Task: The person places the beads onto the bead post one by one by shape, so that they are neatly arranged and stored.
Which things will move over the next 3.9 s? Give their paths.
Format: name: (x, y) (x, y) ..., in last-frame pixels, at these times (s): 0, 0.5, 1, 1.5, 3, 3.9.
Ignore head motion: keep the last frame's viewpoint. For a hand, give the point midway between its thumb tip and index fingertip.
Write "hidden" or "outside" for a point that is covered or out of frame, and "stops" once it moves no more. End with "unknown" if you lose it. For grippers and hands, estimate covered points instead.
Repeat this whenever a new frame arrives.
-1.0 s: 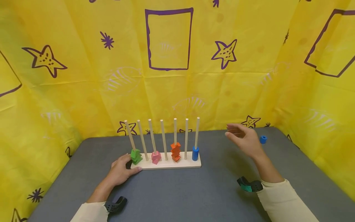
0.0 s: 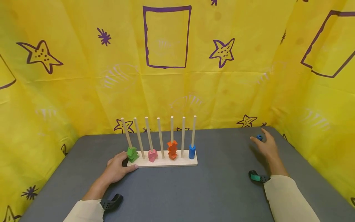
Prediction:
blue cylindrical bead: (260, 138) (251, 139) (248, 138) (243, 129) (210, 112) (195, 117)
right hand: (258, 132) (251, 139) (246, 137) (240, 128) (207, 112) (190, 117)

